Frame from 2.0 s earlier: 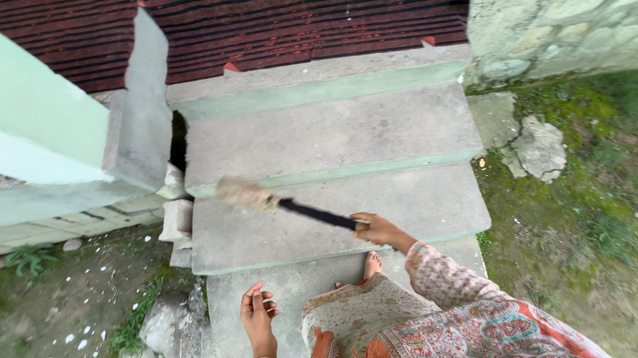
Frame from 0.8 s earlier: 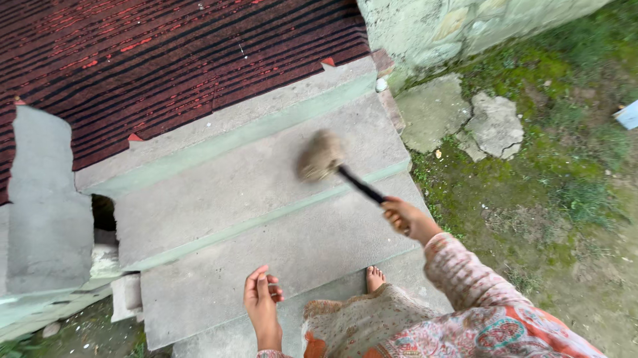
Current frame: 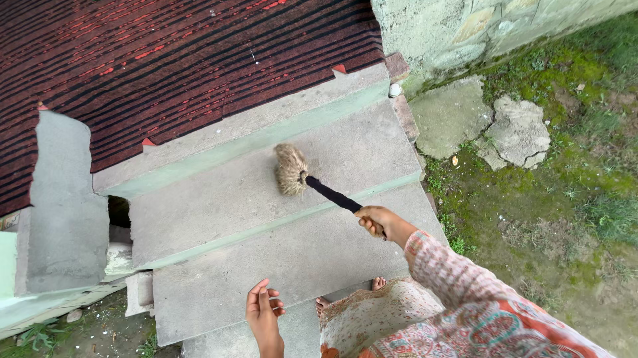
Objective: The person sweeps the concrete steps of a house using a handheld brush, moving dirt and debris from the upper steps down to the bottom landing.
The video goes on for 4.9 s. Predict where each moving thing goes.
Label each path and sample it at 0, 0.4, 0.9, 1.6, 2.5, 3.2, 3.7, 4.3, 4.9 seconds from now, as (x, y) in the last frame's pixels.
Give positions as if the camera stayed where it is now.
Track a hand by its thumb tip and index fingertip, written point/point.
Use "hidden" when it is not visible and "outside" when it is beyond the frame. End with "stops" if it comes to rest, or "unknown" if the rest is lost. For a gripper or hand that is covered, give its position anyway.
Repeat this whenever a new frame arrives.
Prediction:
black-handled brush with tan bristles: (319, 186) (431, 129) (358, 165) (491, 143) (321, 217) (310, 223) (296, 186) (230, 225) (202, 205)
left hand: (264, 290)/(269, 282) (256, 302)/(259, 295) (282, 274)/(287, 267) (263, 299)/(267, 290) (271, 309)/(274, 301) (271, 327)/(274, 319) (239, 338)/(242, 328) outside outside
right hand: (358, 213)/(360, 216) (430, 164)/(430, 167) (393, 209)/(395, 212) (460, 180)/(461, 182) (400, 229)/(390, 217) (368, 244)/(363, 234) (366, 209)/(363, 195) (281, 252)/(283, 243) (256, 229)/(256, 218)

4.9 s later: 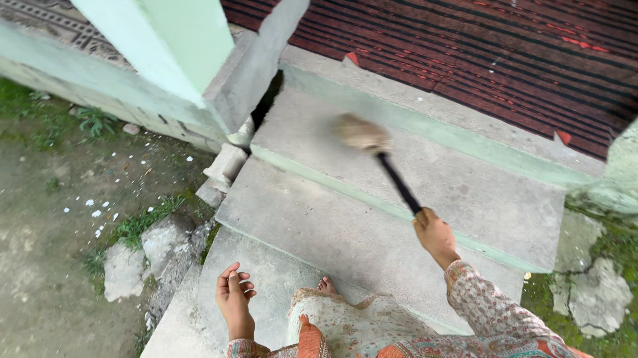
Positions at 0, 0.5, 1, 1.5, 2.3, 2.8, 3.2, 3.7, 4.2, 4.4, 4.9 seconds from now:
black-handled brush with tan bristles: (385, 161) (308, 203) (287, 177) (270, 115) (272, 104) (297, 101) (231, 165) (255, 178) (403, 231) (458, 273) (333, 218)
left hand: (233, 273)/(238, 265) (230, 295)/(235, 286) (211, 271)/(216, 263) (146, 232)/(156, 228) (136, 223)/(144, 217) (153, 201)/(161, 197) (156, 204)/(164, 200) (166, 239)/(174, 234) (230, 244)/(238, 240) (244, 247)/(253, 243) (157, 268)/(166, 264)
right hand: (417, 223)/(420, 212) (364, 237)/(362, 222) (349, 211)/(344, 193) (329, 128)/(316, 117) (315, 143)/(314, 132) (328, 141)/(333, 127) (294, 183)/(291, 169) (308, 205)/(310, 192) (429, 296)/(423, 298) (462, 332)/(456, 334) (333, 291)/(335, 291)

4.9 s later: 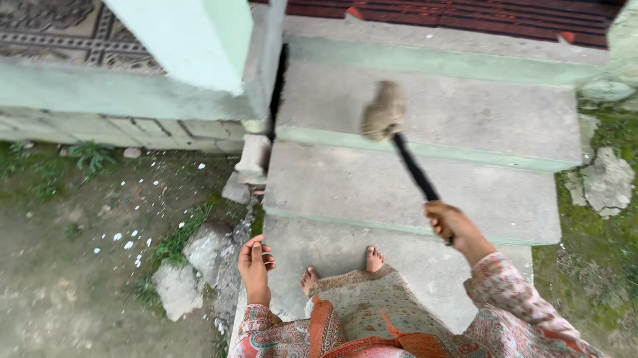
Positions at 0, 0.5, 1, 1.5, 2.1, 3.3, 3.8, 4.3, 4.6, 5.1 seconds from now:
black-handled brush with tan bristles: (402, 146) (296, 212) (357, 194) (288, 187) (277, 165) (304, 192) (283, 193) (363, 192) (302, 213) (398, 220)
left hand: (257, 244)/(262, 239) (205, 283)/(212, 276) (222, 267)/(228, 261) (205, 276)/(211, 269) (207, 272)/(212, 264) (219, 277)/(225, 269) (228, 272)/(234, 265) (224, 272)/(230, 266) (227, 264)/(234, 258) (241, 261)/(248, 256)
right hand: (426, 208)/(425, 209) (324, 239)/(322, 244) (365, 228)/(365, 233) (314, 206)/(314, 211) (303, 182)/(304, 187) (326, 214)/(324, 220) (304, 229)/(305, 233) (348, 222)/(350, 226) (329, 249)/(327, 254) (384, 238)/(389, 244)

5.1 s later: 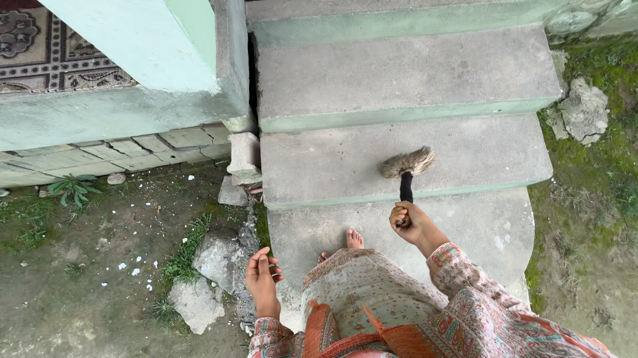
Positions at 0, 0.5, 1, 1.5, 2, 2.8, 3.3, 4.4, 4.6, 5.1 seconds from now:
black-handled brush with tan bristles: (406, 181) (277, 173) (384, 145) (310, 183) (426, 174) (467, 193) (472, 182) (389, 173) (438, 148) (475, 139)
left hand: (264, 256)/(268, 250) (261, 266)/(265, 258) (262, 257)/(266, 249) (265, 245)/(270, 238) (270, 252)/(275, 247) (345, 228)/(348, 223) (387, 225)/(390, 219) (371, 190)/(374, 186) (364, 190)/(368, 187) (370, 173)/(374, 170)
right hand: (396, 202)/(402, 207) (314, 199)/(316, 204) (396, 169)/(390, 174) (350, 205)/(351, 212) (416, 204)/(423, 210) (489, 229)/(487, 233) (493, 229)/(498, 233) (426, 205)/(433, 208) (459, 184)/(461, 188) (481, 189)/(484, 192)

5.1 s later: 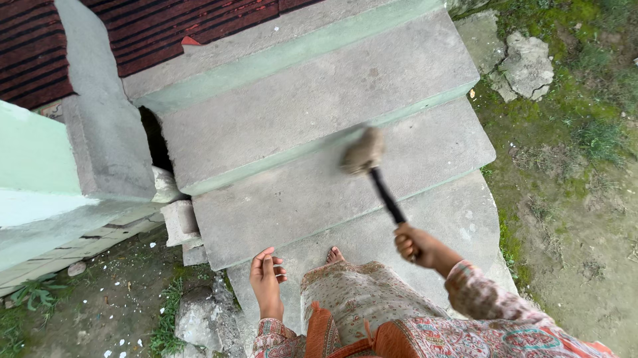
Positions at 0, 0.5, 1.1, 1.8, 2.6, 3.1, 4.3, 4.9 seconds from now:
black-handled brush with tan bristles: (378, 179) (354, 181) (371, 190) (454, 156) (489, 168) (435, 202) (493, 170) (421, 182)
left hand: (268, 257)/(274, 250) (258, 267)/(263, 259) (296, 242)/(302, 236) (348, 223)/(353, 217) (363, 256)/(365, 248) (370, 244)/(374, 237) (375, 224)/(379, 218) (373, 222)/(377, 216)
right hand: (394, 232)/(399, 233) (381, 213)/(382, 218) (408, 232)/(411, 236) (469, 197)/(474, 199) (508, 209)/(508, 211) (480, 239)/(481, 244) (521, 200)/(524, 206) (464, 206)/(467, 212)

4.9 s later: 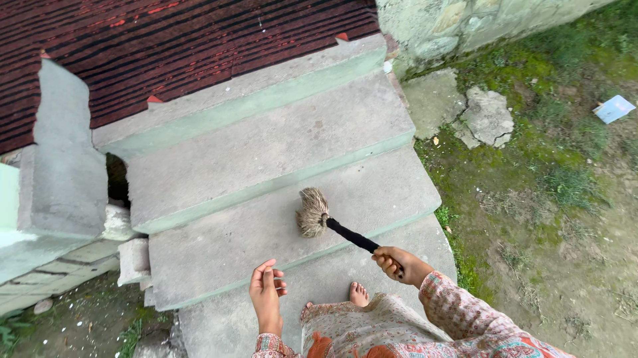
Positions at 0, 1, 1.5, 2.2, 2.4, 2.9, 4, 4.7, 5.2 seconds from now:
black-handled brush with tan bristles: (338, 228) (324, 228) (406, 190) (343, 197) (398, 181) (342, 209) (417, 196) (411, 189) (320, 252)
left hand: (268, 269)/(276, 263) (265, 266)/(272, 261) (253, 246)/(260, 242) (246, 236)/(253, 232) (245, 239)/(251, 234) (274, 229)/(281, 225) (340, 215)/(346, 212) (323, 249)/(327, 244) (296, 285)/(300, 277)
right hand: (378, 251)/(380, 256) (364, 255)/(369, 261) (412, 221)/(414, 226) (373, 228)/(372, 230) (407, 208)/(406, 211) (385, 239)/(385, 245) (453, 231)/(454, 237) (438, 225)/(440, 222) (384, 248)/(369, 239)

